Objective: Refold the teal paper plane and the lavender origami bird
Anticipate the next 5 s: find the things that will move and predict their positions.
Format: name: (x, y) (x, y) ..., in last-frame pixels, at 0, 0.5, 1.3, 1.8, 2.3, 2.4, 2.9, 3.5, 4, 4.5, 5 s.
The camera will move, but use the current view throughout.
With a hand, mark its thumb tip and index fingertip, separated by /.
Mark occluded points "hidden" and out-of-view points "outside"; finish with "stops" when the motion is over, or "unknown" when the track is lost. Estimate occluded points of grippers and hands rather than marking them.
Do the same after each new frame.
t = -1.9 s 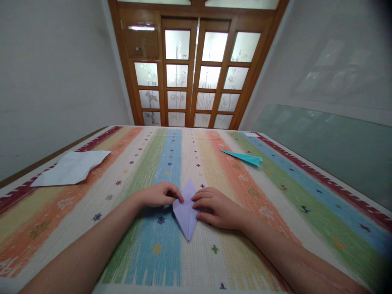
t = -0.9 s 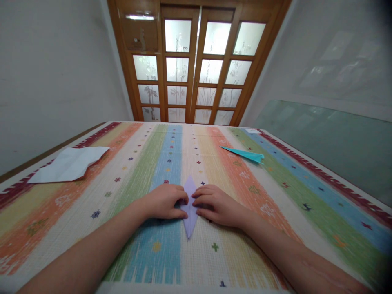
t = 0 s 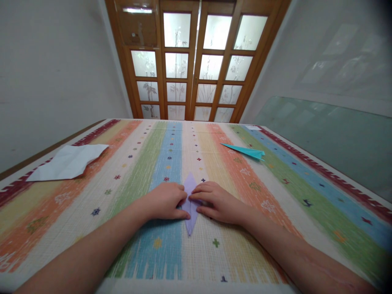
left hand: (189, 219)/(179, 208) (189, 230)/(175, 219) (183, 202)/(172, 203) (181, 194)/(169, 197) (186, 194)/(186, 190) (186, 195)/(187, 190) (184, 194)/(185, 192) (179, 198)/(188, 202) (188, 200)/(192, 199) (187, 201)/(187, 200) (187, 200)/(186, 199)
right hand: (199, 210)/(189, 201) (199, 212)/(188, 199) (198, 212)/(187, 199) (198, 210)/(187, 199) (199, 203)/(192, 201) (199, 203)/(194, 201) (199, 200)/(197, 191) (202, 203)/(199, 203) (202, 201)/(201, 202) stops

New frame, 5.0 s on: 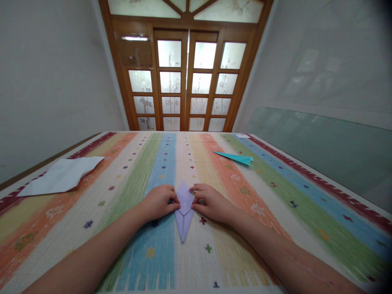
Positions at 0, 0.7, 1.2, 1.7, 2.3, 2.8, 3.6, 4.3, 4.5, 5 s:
lavender origami paper bird: (184, 210) (183, 210) (183, 210) (184, 211) (183, 210) (184, 210) (184, 209) (184, 201) stops
left hand: (180, 207)/(179, 207) (180, 207)/(174, 207) (178, 205)/(171, 206) (178, 205)/(171, 205) (177, 204)/(172, 204) (178, 203)/(172, 204) (178, 200)/(177, 199) (181, 196)/(185, 192) (182, 197)/(185, 191) (183, 201)/(184, 194)
right hand: (193, 207)/(194, 207) (193, 208)/(194, 208) (193, 208)/(193, 208) (194, 207)/(194, 207) (194, 207)/(193, 206) (193, 206)/(192, 206) (194, 203)/(195, 199) (192, 201)/(185, 190) (191, 200)/(188, 198) (191, 202)/(193, 202)

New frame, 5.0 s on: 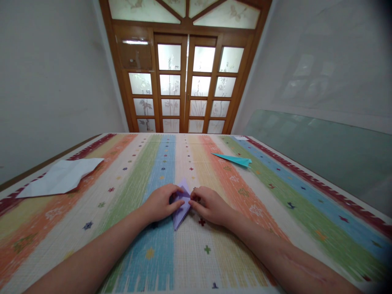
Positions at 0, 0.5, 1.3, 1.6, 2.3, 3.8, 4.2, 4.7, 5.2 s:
lavender origami paper bird: (182, 205) (182, 203) (182, 198) (184, 197) (190, 205) (192, 206) (193, 204) stops
left hand: (183, 202)/(184, 195) (174, 195)/(176, 195) (169, 197)/(178, 197) (172, 196)/(176, 196) (177, 193)/(183, 194) (173, 199)/(179, 197) (179, 201)/(182, 192) stops
right hand: (191, 203)/(192, 203) (194, 200)/(195, 201) (197, 196)/(197, 197) (195, 196)/(194, 195) (197, 195)/(193, 195) (196, 197)/(194, 193) (196, 195)/(196, 194) (195, 190)/(192, 189) (203, 190)/(197, 188)

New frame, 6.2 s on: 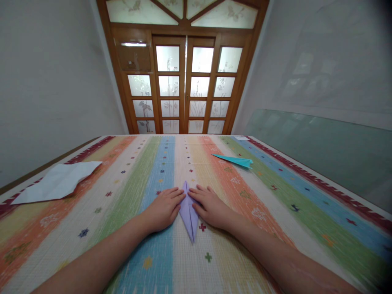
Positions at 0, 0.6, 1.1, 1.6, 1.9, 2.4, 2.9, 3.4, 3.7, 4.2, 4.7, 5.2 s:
lavender origami paper bird: (189, 210) (188, 210) (188, 210) (188, 209) (189, 211) (189, 209) (189, 208) (191, 206) (191, 204) (190, 204) (188, 204) (190, 199)
left hand: (180, 206)/(188, 195) (180, 206)/(184, 191) (182, 201)/(184, 188) (182, 191)/(186, 179) (183, 193)/(187, 183) (187, 200)/(187, 182) (184, 194)/(182, 174) (186, 194)/(185, 173) (187, 198)/(181, 167) (186, 195)/(181, 169) (189, 196)/(187, 174) (187, 186)/(187, 185)

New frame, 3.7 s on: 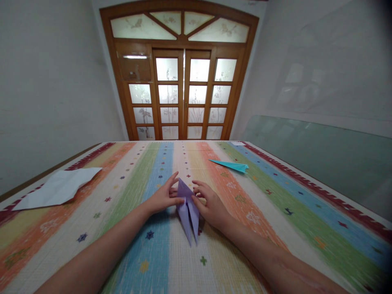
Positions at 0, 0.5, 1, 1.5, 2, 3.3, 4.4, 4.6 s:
left hand: (184, 202)/(178, 172) (183, 199)/(178, 174) (185, 199)/(184, 179) (183, 190)/(184, 190) (183, 189)/(185, 191) (177, 196)/(182, 196) (183, 206)/(183, 205) (182, 205)/(183, 204)
right hand: (195, 196)/(192, 198) (194, 200)/(191, 201) (191, 201)/(192, 181) (188, 206)/(187, 190) (187, 210)/(186, 187) (195, 204)/(189, 188) (192, 207)/(191, 206) (191, 208)/(190, 206)

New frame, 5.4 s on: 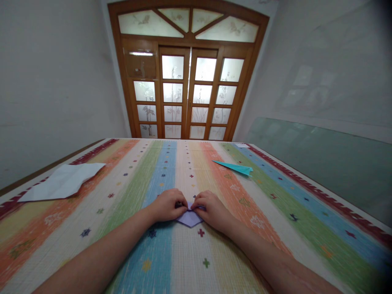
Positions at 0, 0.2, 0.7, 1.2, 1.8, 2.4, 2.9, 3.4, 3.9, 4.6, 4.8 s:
lavender origami paper bird: (190, 216) (190, 216) (190, 216) (189, 207) (190, 207) (189, 207) (190, 207) (189, 207) (188, 206) (190, 204) (189, 209)
left hand: (185, 209)/(188, 210) (186, 211)/(188, 212) (190, 231)/(191, 215) (189, 216)/(188, 210) (187, 207)/(186, 206) (186, 206)/(190, 205) (187, 213)/(189, 210) (187, 209)/(190, 209) (183, 202)/(185, 202) (183, 207)/(185, 211) (186, 208)/(184, 213)
right hand: (195, 209)/(191, 211) (195, 210)/(191, 212) (194, 212)/(191, 214) (193, 211)/(190, 209) (193, 206)/(192, 210) (195, 206)/(191, 207) (195, 207)/(191, 204) (193, 210)/(189, 209) (196, 216)/(185, 198) (198, 206)/(190, 199) (197, 202)/(192, 190)

